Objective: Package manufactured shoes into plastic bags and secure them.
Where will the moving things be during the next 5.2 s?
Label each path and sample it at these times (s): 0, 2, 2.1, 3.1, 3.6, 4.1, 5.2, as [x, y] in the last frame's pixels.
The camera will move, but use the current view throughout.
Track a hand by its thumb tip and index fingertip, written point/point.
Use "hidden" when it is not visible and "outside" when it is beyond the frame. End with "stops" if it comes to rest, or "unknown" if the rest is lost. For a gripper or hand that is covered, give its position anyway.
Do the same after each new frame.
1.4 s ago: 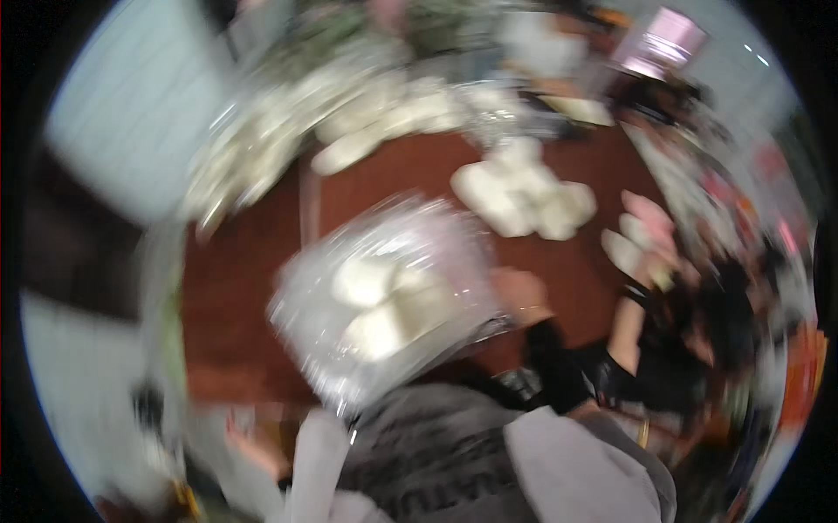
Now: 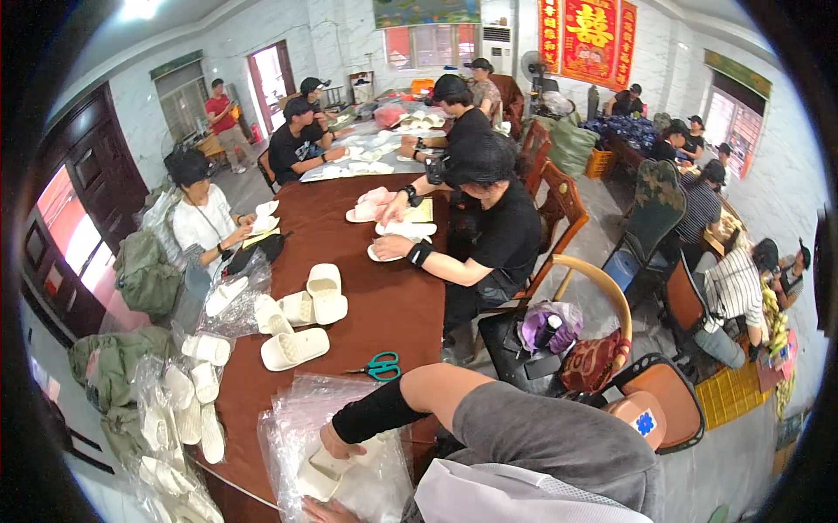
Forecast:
pair of white slippers: [325, 473] [340, 260] stops
left hand: [332, 503]/[310, 501] [319, 503]/[300, 499] [310, 505]/[293, 500] [240, 520]/[225, 519] outside outside outside
right hand: [365, 454]/[353, 449] [363, 471]/[343, 472] [367, 471]/[346, 472] [377, 473]/[355, 473] [381, 466]/[360, 464] [389, 460]/[367, 460] [363, 468]/[341, 468]

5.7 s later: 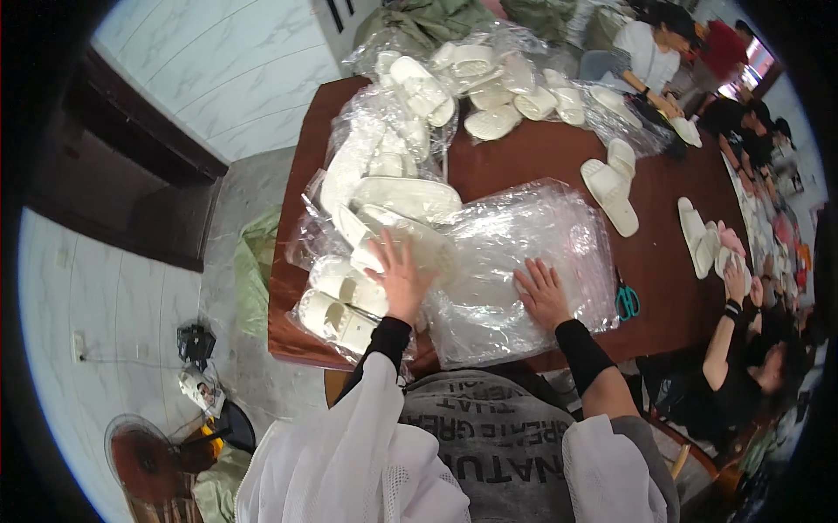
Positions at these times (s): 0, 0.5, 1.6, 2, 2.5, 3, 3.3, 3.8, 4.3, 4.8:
pair of white slippers: [397, 242] [481, 255] [497, 302] [473, 294] [475, 306] [486, 311] [518, 277] [524, 270] [528, 276] [651, 226]
clear plastic bag: [397, 246] [454, 259] [489, 296] [473, 295] [473, 304] [485, 306] [499, 285] [499, 281] [513, 277] [507, 269]
left hand: [427, 271]/[410, 238] [434, 273]/[433, 265] [429, 320]/[420, 306] [413, 318]/[418, 312] [417, 318]/[422, 314] [410, 312]/[422, 310] [419, 312]/[421, 306] [444, 336]/[440, 326] [455, 302]/[451, 276] [455, 299]/[439, 276]
right hand: [522, 296]/[518, 272] [516, 292]/[513, 268] [539, 234]/[535, 237] [509, 246]/[500, 247] [500, 260]/[496, 267] [527, 291]/[521, 290] [562, 279]/[559, 280] [570, 282]/[564, 278] [567, 284]/[560, 284] [667, 270]/[665, 266]

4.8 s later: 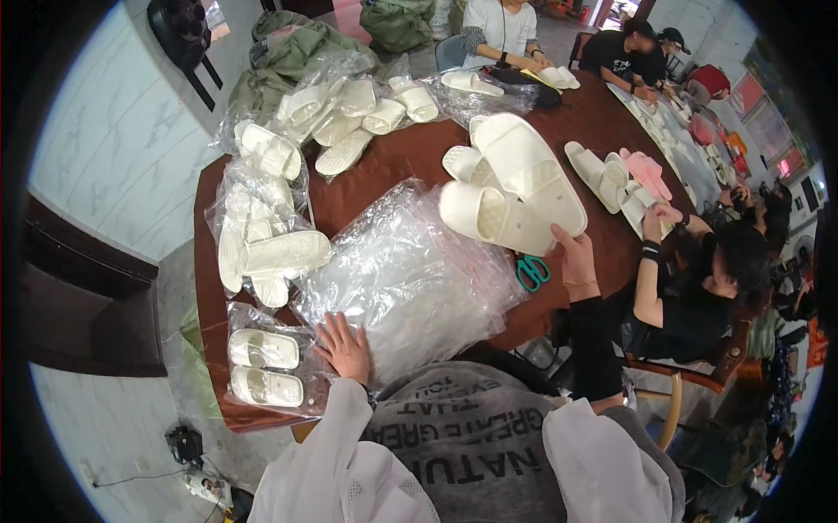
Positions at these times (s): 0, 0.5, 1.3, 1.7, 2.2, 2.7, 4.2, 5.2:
teal-handled scissors: [529, 269] [529, 269] [529, 269] [541, 262] [530, 263] [448, 311] hidden [523, 265]
pair of white slippers: [516, 190] [430, 276] [420, 268] [422, 275] [422, 275] [422, 275] [422, 275] [448, 274]
left hand: [360, 330]/[338, 314] [361, 331]/[340, 315] [371, 305]/[377, 292] [380, 304]/[376, 292] [372, 309]/[369, 305] [379, 294]/[376, 291] [284, 468]/[281, 469] [374, 278]/[364, 265]
right hand: [555, 226]/[553, 222] [473, 270]/[470, 267] [451, 271]/[455, 269] [510, 263]/[514, 259] [521, 261]/[525, 258] [453, 319]/[447, 289] [477, 255]/[476, 249] [462, 307]/[472, 292]

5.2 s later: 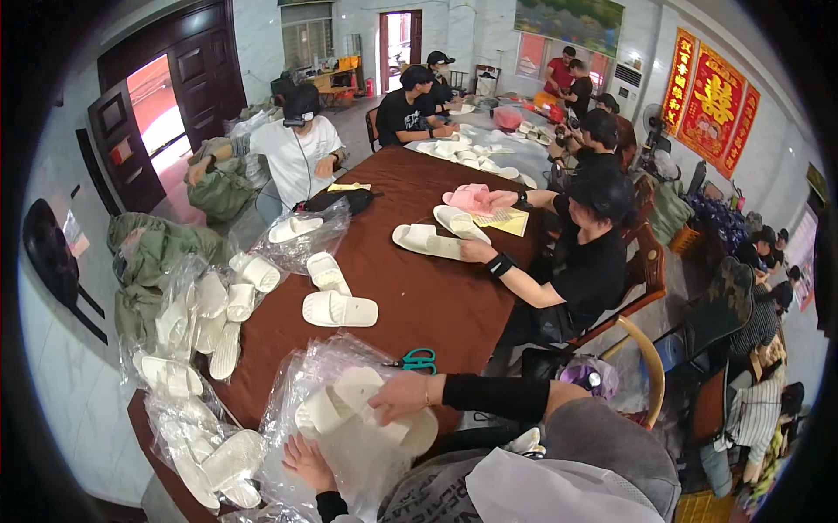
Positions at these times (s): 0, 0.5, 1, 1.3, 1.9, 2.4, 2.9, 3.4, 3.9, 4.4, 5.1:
pair of white slippers: [360, 409] [329, 406] [343, 419] [329, 421] [365, 291] [374, 274] stops
pair of white slippers: outside outside outside outside outside outside outside outside outside outside [241, 500]
clear plastic bag: outside outside outside outside outside outside outside outside outside outside [242, 502]
left hand: [313, 443]/[299, 437] [312, 446]/[298, 445] [315, 448]/[302, 446] [314, 447]/[301, 445] [320, 445]/[302, 440] [321, 444]/[301, 439] [310, 446]/[292, 442] [251, 522]/[243, 519] outside outside outside
right hand: [385, 429]/[386, 411] [380, 411]/[371, 406] [370, 426]/[363, 418] [361, 430]/[353, 422] [372, 311]/[373, 300] [393, 436]/[362, 427] [394, 450]/[364, 440] unknown

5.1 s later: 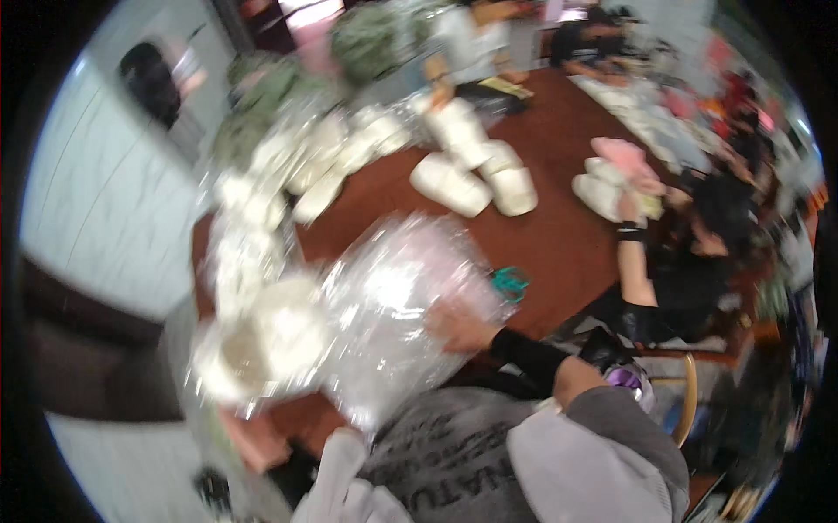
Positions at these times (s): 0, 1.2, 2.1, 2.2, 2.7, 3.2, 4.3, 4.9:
teal-handled scissors: [507, 282] [507, 282] [507, 282] [507, 282] [507, 282] [507, 282] [490, 283] [503, 280]
pair of white slippers: [262, 343] [388, 329] [387, 326] [387, 331] [414, 290] [368, 306] [385, 324] [385, 324]
clear plastic bag: [262, 345] [387, 325] [389, 328] [387, 335] [388, 322] stops
left hand: [229, 397]/[246, 376] [357, 366]/[334, 350] [338, 372]/[324, 362] [325, 381]/[317, 371] [351, 373]/[327, 361] [351, 377]/[329, 363] [358, 375]/[357, 372] [341, 370]/[341, 367]
right hand: [445, 351]/[427, 327] [450, 279]/[449, 274] [414, 295]/[412, 287] [417, 295]/[412, 288] [445, 261]/[449, 252] [428, 279]/[422, 271] [503, 288]/[501, 274] [492, 281]/[498, 263]

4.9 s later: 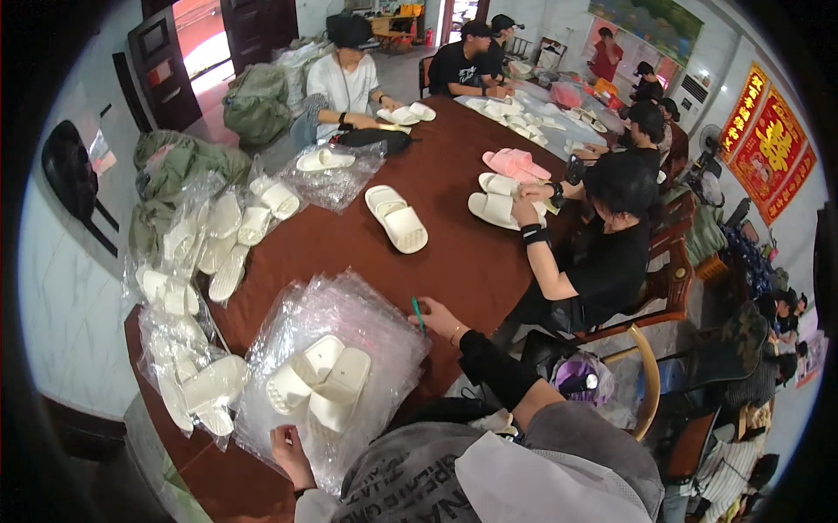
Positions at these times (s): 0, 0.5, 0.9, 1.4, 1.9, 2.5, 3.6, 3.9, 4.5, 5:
teal-handled scissors: [419, 315] [339, 411] [333, 405] [426, 295] [414, 310] stops
pair of white slippers: [318, 380] [318, 380] [318, 380] [318, 380] [318, 380] [310, 373] [349, 255] [403, 192] hidden hidden
bagged pair of white slippers: [183, 235] [183, 235] [183, 235] [183, 235] [183, 235] [183, 235] [183, 235] [183, 235] [192, 239] [231, 221]
left hand: [293, 432]/[292, 429] [298, 420]/[294, 419] [284, 429]/[279, 428] outside outside [312, 416]/[284, 403] unknown
right hand: [411, 318]/[414, 298] [355, 413]/[336, 402] [342, 401]/[325, 389] [429, 296]/[422, 283] [360, 347]/[357, 345] [361, 380]/[356, 364] [371, 267]/[369, 255] [393, 195]/[391, 186] [213, 218]/[197, 215] [241, 148]/[242, 146]

